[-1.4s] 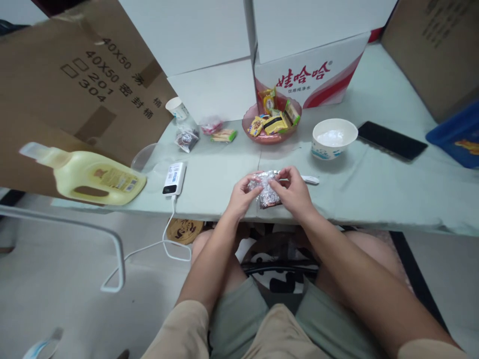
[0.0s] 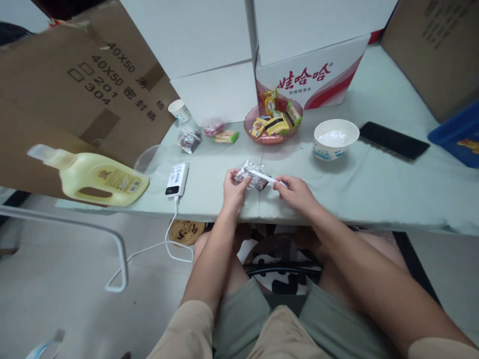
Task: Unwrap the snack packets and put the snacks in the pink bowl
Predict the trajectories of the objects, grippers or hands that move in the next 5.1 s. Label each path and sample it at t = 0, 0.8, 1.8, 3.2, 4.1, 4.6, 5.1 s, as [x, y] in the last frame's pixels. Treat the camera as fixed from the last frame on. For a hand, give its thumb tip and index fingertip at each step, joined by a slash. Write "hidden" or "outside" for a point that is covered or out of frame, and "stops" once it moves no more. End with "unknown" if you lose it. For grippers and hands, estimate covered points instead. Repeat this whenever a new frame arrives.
brown snack packets: [256, 179] [270, 187] [273, 183] [264, 193] [264, 187] [272, 183] [287, 170]
clear plastic wrap: [254, 176] [270, 185] [269, 183] [250, 196] [251, 191] [253, 196] [256, 193]
white utility knife: [266, 178] [284, 175] stops
left hand: [251, 176]/[238, 173] [265, 183]/[258, 177] [254, 180]/[252, 180] [236, 171]/[235, 176] [242, 175]/[240, 180] [235, 176]/[233, 181] unknown
right hand: [274, 184]/[271, 187] [286, 188]/[276, 168] [296, 169]/[303, 168] [278, 193]/[267, 185] [272, 184]/[273, 183] [278, 192]/[277, 185] [282, 168]/[289, 171]

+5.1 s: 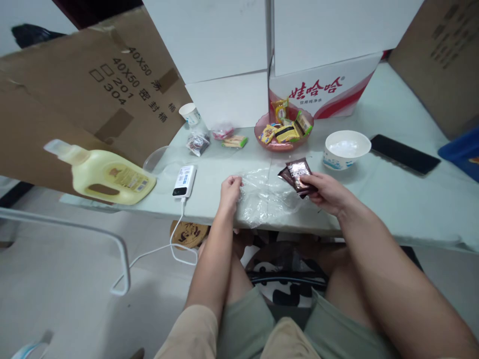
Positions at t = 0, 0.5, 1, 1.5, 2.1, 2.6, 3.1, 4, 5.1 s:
brown snack packets: [298, 177] [271, 133] stops
clear plastic wrap: [266, 198] [269, 194] [267, 208] [275, 190] [277, 179] [274, 182] [271, 188] [270, 193] [268, 197]
right hand: [296, 175]/[302, 178] [302, 148]/[304, 150] [282, 185]/[284, 168] [303, 167]/[306, 161] [300, 169]/[312, 147] [303, 172]/[313, 149] [300, 172]/[308, 151] [296, 176]/[311, 154] [294, 183]/[302, 166]

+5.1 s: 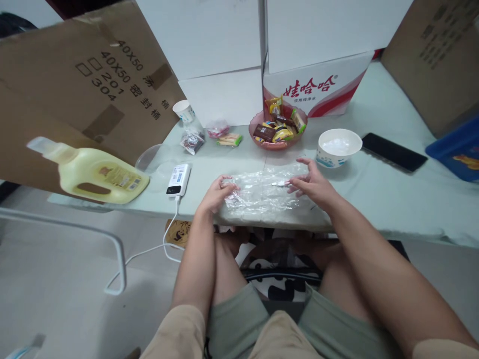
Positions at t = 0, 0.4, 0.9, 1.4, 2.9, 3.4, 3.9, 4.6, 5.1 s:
clear plastic wrap: [262, 194] [263, 187] [265, 205] [268, 200] [266, 196] [266, 190] [268, 198] [264, 188] [259, 188]
left hand: [237, 185]/[230, 181] [236, 175]/[229, 175] [246, 183]/[244, 177] [224, 168]/[235, 167] [260, 189]/[257, 188] [257, 186]/[252, 175] [256, 186]/[254, 180] [249, 180]/[248, 180] [249, 183]/[241, 173]
right hand: [287, 180]/[296, 164] [290, 174]/[293, 164] [286, 185]/[285, 171] [270, 198]/[275, 197] [276, 181]/[279, 174] [273, 181]/[272, 179] [277, 182]/[274, 171] [281, 184]/[277, 171] [284, 188]/[274, 180]

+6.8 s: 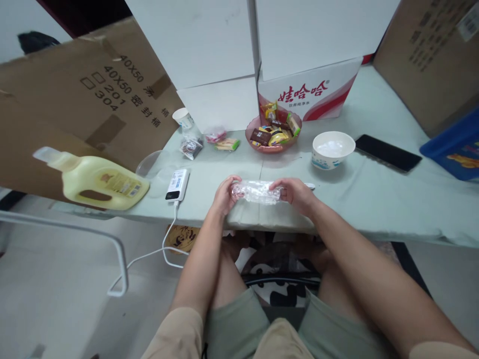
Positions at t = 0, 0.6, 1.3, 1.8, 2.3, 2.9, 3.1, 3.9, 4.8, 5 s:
clear plastic wrap: [256, 191] [261, 184] [308, 158] hidden hidden hidden hidden hidden hidden hidden
white utility knife: [309, 185] [309, 185] [309, 185] [309, 185] [309, 185] [290, 186] [291, 186] [297, 184] [283, 186] [283, 190]
green-edged cracker packets: [228, 145] [228, 145] [228, 145] [228, 145] [228, 145] [228, 145] [228, 145] [229, 144] [254, 182] [260, 182]
clear plastic wrap: [226, 146] [226, 146] [226, 146] [226, 146] [226, 146] [226, 146] [226, 146] [229, 146] [254, 182] [261, 183]
left hand: [239, 178]/[239, 181] [252, 188]/[245, 179] [255, 182]/[251, 178] [258, 183]/[257, 185] [255, 184]/[253, 187] [253, 189]/[252, 188] [243, 183]/[242, 181] [235, 160]/[233, 147] [257, 192]/[242, 170] [264, 193]/[249, 171]
right hand: [275, 183]/[272, 188] [273, 187]/[276, 185] [308, 166]/[312, 163] [325, 153]/[319, 154] unknown

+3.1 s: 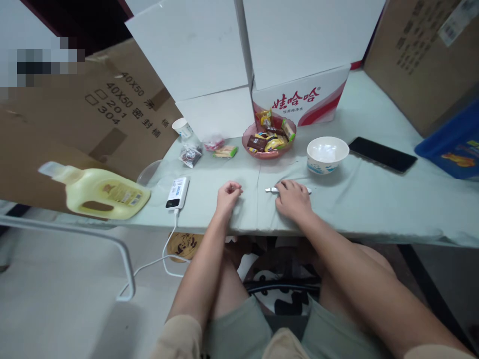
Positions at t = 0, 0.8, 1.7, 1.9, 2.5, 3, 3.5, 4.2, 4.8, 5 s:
white utility knife: [287, 189] [291, 189] [279, 190] [277, 194] [274, 192] [281, 181] stops
green-edged cracker packets: [225, 152] [226, 150] [251, 187] [257, 187] [245, 184] [260, 195] [262, 194] [260, 194] stops
clear plastic wrap: [224, 153] [226, 152] [251, 187] [257, 188] [244, 183] [261, 198] [265, 192] [258, 194] [266, 201] [268, 193]
left hand: [241, 188]/[240, 187] [233, 166]/[231, 153] [255, 196]/[240, 176] [261, 198]/[247, 176] [246, 186]/[234, 175] [255, 193]/[250, 178] [257, 200]/[256, 193] [229, 186]/[222, 185] [258, 198]/[252, 200] [256, 198]/[254, 203]
right hand: [281, 196]/[276, 189] [282, 195]/[276, 189] [277, 184]/[272, 181] [270, 188]/[270, 185] [274, 196]/[271, 191] [271, 199]/[265, 189] [284, 186]/[283, 181] [295, 181]/[293, 184] [276, 195]/[276, 200] [288, 195]/[282, 187]

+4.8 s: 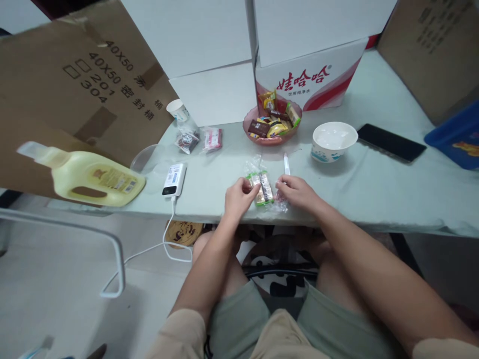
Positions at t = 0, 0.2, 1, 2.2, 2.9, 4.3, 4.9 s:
green-edged cracker packets: [261, 188] [262, 186] [274, 179] [295, 132] [272, 128] [278, 127] [278, 127]
clear plastic wrap: [268, 189] [269, 181] [261, 183] [249, 182] [251, 181] [264, 185] [258, 184]
left hand: [259, 186]/[253, 189] [257, 187]/[254, 192] [253, 178]/[249, 183] [226, 173]/[225, 176] [228, 172]/[227, 175] [232, 177]/[235, 176] [233, 180]/[229, 170]
right hand: [277, 184]/[277, 189] [290, 184]/[283, 176] [269, 185]/[276, 184] [297, 148]/[298, 132] [281, 127]/[275, 125] [292, 166]/[296, 159] [297, 169]/[292, 159]

